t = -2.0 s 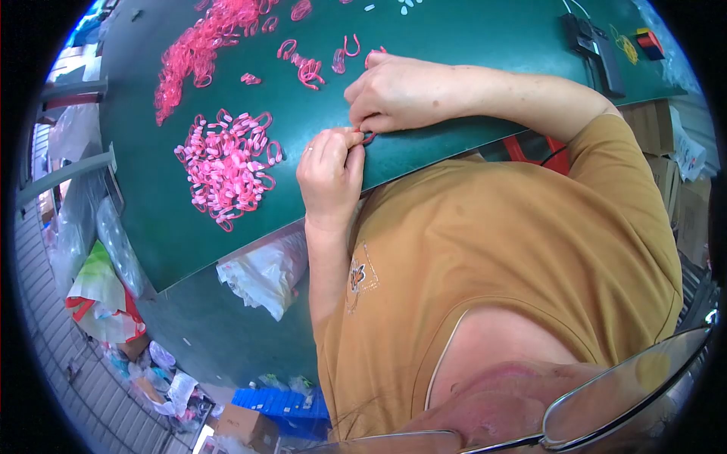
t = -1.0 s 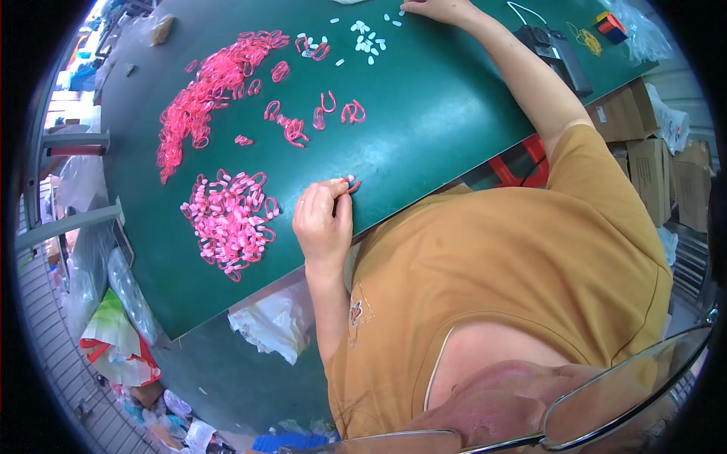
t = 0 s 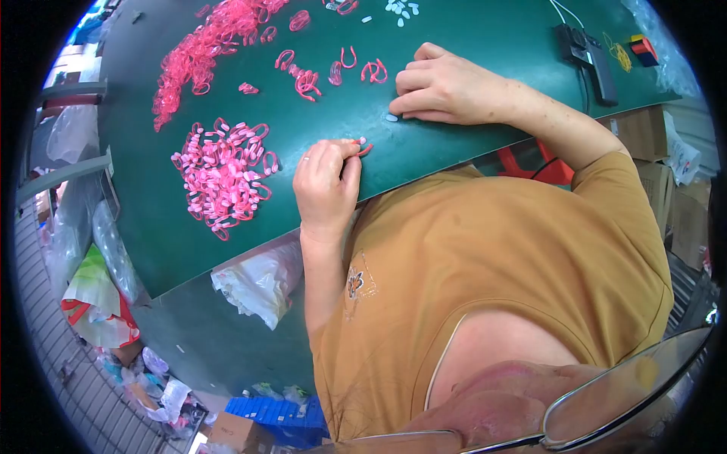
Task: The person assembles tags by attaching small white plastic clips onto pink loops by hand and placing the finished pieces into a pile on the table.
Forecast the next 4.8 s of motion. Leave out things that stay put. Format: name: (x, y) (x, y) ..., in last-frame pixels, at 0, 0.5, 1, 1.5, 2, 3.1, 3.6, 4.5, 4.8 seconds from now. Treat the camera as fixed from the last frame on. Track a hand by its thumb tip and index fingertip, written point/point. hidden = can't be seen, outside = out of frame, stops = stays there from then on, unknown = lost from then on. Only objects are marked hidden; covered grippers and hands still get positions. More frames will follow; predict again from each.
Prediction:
pink loop: (365, 150) (365, 150) (364, 151) (360, 158) (357, 160) (357, 163) hidden hidden hidden
pink loop: (369, 72) (369, 72) (369, 72) (369, 72) (369, 72) (369, 72) (369, 72) (369, 135) (372, 155)
pink loop: (381, 72) (381, 72) (381, 72) (381, 72) (381, 72) (381, 72) (381, 72) (382, 130) (385, 115)
small white plastic clip: (391, 118) (382, 119) (363, 147) hidden hidden hidden hidden hidden hidden
left hand: (351, 153)/(351, 152) (350, 153)/(351, 151) (353, 153)/(353, 152) (352, 158)/(350, 158) (351, 159)/(346, 160) (351, 163)/(347, 165) (255, 169)/(255, 159) (360, 134)/(355, 117) (368, 148)/(369, 138)
right hand: (409, 120)/(400, 111) (396, 124)/(387, 118) (380, 147)/(372, 142) (373, 156)/(372, 150) (372, 162)/(368, 155) (372, 161)/(364, 158) (385, 75)/(376, 62) (384, 144)/(369, 132) (388, 159)/(376, 148)

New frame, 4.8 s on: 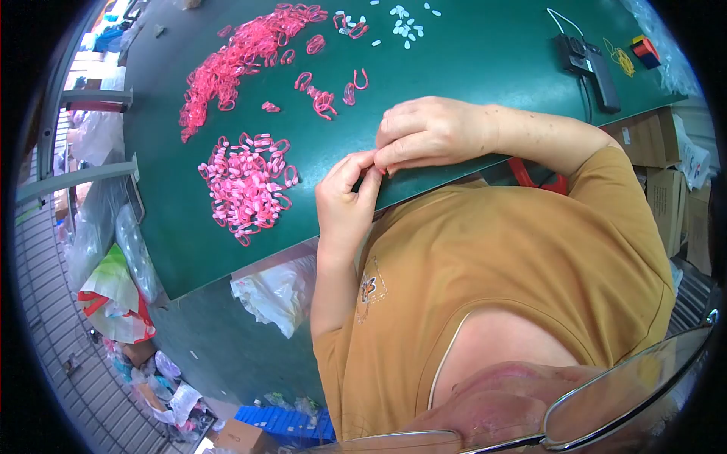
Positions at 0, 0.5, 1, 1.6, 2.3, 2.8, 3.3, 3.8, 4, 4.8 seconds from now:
pink loop: (383, 169) (364, 158) (360, 163) (352, 163) (348, 163) (349, 164) (353, 165) (351, 172) (349, 177) (350, 179)
pink loop: (391, 132) (395, 115) (395, 51) (397, 69) stops
small white plastic clip: hidden hidden hidden hidden (387, 126) (391, 128) (376, 145) hidden hidden hidden
left hand: (378, 163)/(379, 153) (357, 154)/(355, 144) (349, 161)/(350, 154) (343, 163)/(340, 156) (340, 163)/(339, 152) (343, 166)/(337, 155) (344, 169)/(340, 169) (340, 175)/(337, 175) stops
right hand: (394, 171)/(382, 161) (394, 110)/(392, 108) (393, 44)/(397, 45) (388, 40)/(380, 39) (399, 123)/(387, 122) (403, 132)/(401, 123) (382, 144)/(378, 140) (367, 155)/(363, 152) (362, 156)/(356, 151) (344, 174)/(344, 170)

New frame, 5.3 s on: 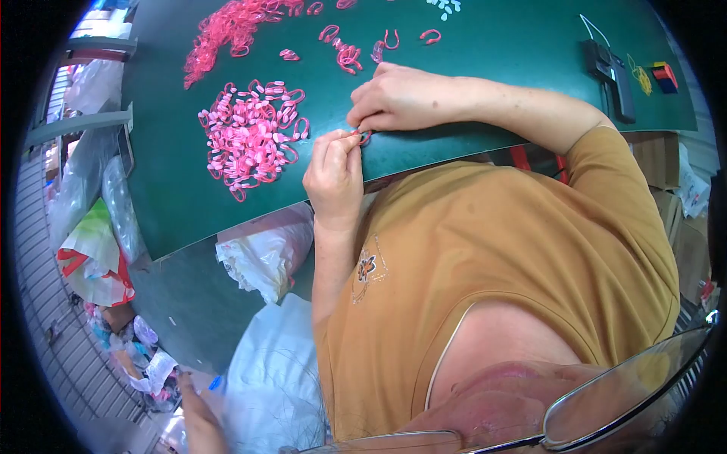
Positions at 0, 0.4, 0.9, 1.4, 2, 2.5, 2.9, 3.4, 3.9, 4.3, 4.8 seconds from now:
pink loop: (366, 138) (366, 138) (368, 138) (382, 123) (380, 122) (379, 126) (378, 127) (376, 128) (378, 127) (376, 130) (329, 123)
pink loop: (431, 36) (431, 36) (431, 36) (431, 36) (431, 36) (431, 36) (431, 36) (431, 36) (431, 36) (431, 36) (418, 49)
small white plastic clip: (359, 131) (364, 127) (370, 122) (377, 117) (375, 117) (373, 116) hidden hidden hidden hidden hidden
small white plastic clip: hidden hidden (446, 17) (446, 17) (426, 46) (382, 116) (379, 122) (379, 123) (378, 124) (360, 122) (336, 120)
left hand: (356, 140)/(353, 140) (359, 140)/(355, 142) (357, 139)/(358, 137) (372, 125)/(372, 122) (368, 125)/(369, 122) (368, 125)/(367, 124) (369, 128)/(365, 127) (368, 128)/(364, 128) (368, 129)/(366, 128) (368, 129)/(365, 129) (321, 130)/(321, 124)
right hand: (365, 133)/(361, 130) (365, 130)/(371, 126) (373, 132)/(375, 125) (449, 8)/(446, 6) (432, 47)/(432, 44) (389, 117)/(383, 115) (386, 124)/(381, 121) (389, 127)/(383, 125) (389, 124)/(382, 120) (393, 126)/(379, 122) (416, 77)/(401, 63)

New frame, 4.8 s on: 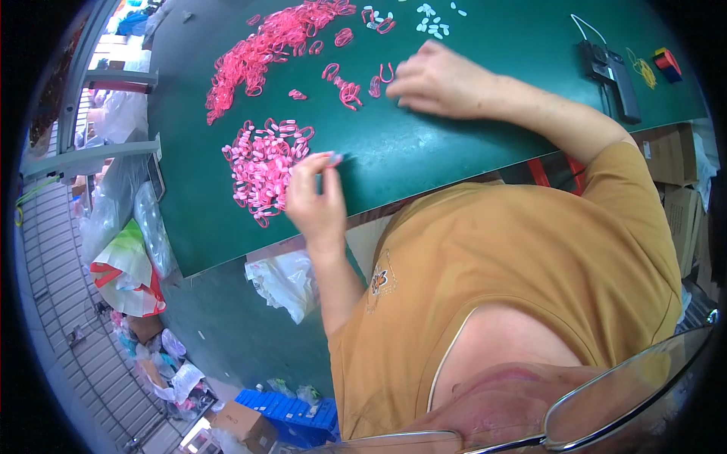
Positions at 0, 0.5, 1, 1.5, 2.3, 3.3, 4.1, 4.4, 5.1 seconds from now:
pink loop: (409, 81) (392, 102) (399, 142) stops
small white plastic clip: hidden hidden hidden (443, 30) (430, 102) (395, 136) hidden hidden (398, 144)
left hand: (327, 165)/(326, 161) (361, 144)/(356, 129) (388, 143)/(391, 134) (387, 143)/(389, 136) (390, 147)/(392, 140) (390, 147)/(386, 146) stops
right hand: (408, 109)/(393, 97) (397, 81)/(382, 92) (436, 57)/(432, 52) (448, 26)/(444, 21) (444, 92)/(440, 85) (396, 135)/(393, 132) (399, 143)/(394, 138) (401, 143)/(395, 137) (399, 144)/(405, 144)

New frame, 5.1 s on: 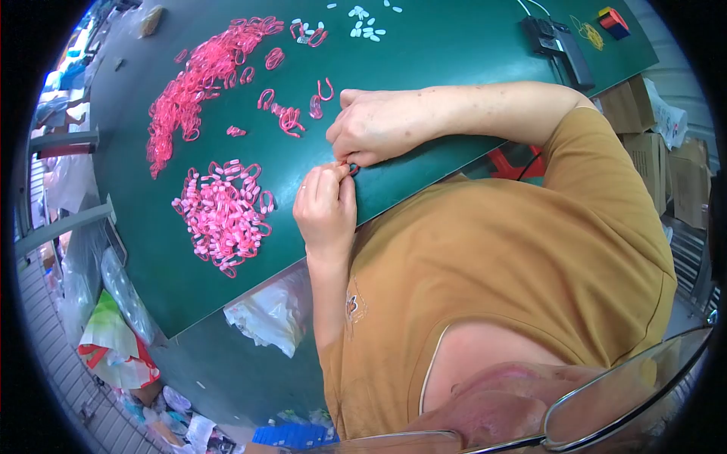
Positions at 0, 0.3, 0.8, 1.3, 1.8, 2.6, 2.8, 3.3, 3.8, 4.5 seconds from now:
small white plastic clip: (375, 39) (375, 39) (375, 38) (378, 114) (380, 113) (349, 165) (349, 165) (350, 166) hidden hidden
right hand: (352, 165)/(358, 163) (359, 145)/(355, 142) (379, 32)/(375, 27) (386, 119)/(384, 111) (380, 111)/(373, 108) (362, 164)/(351, 160) stops

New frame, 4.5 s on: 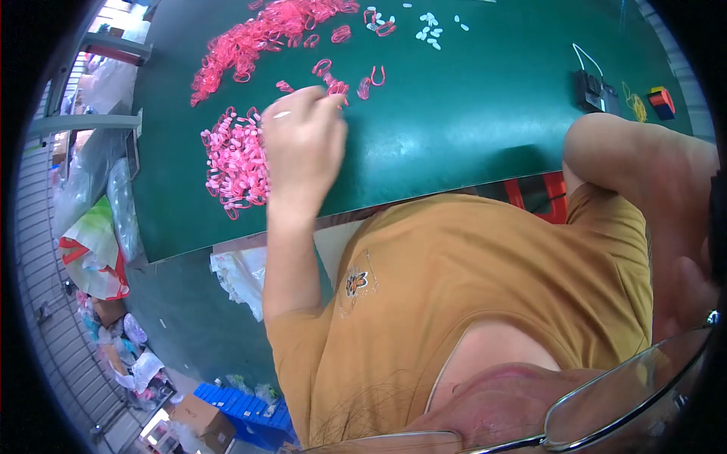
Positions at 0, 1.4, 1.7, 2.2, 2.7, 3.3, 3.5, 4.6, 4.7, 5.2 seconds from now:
pink loop: (378, 77) hidden hidden (359, 156) (345, 161) (352, 166) stops
small white plastic clip: (465, 27) (465, 27) (442, 55) (397, 114) (377, 132) (351, 157) (351, 157) (349, 157) (350, 157) hidden
left hand: (328, 115)/(335, 99) (405, 143)/(413, 136) (386, 153)/(394, 144) (349, 152)/(355, 143) (336, 156)/(333, 153) (342, 169)/(341, 170) stops
right hand: (702, 300)/(705, 304) (465, 20)/(462, 15) (469, 29)/(462, 22) (405, 110)/(401, 105) (373, 136)/(368, 131) (353, 155)/(351, 152) stops

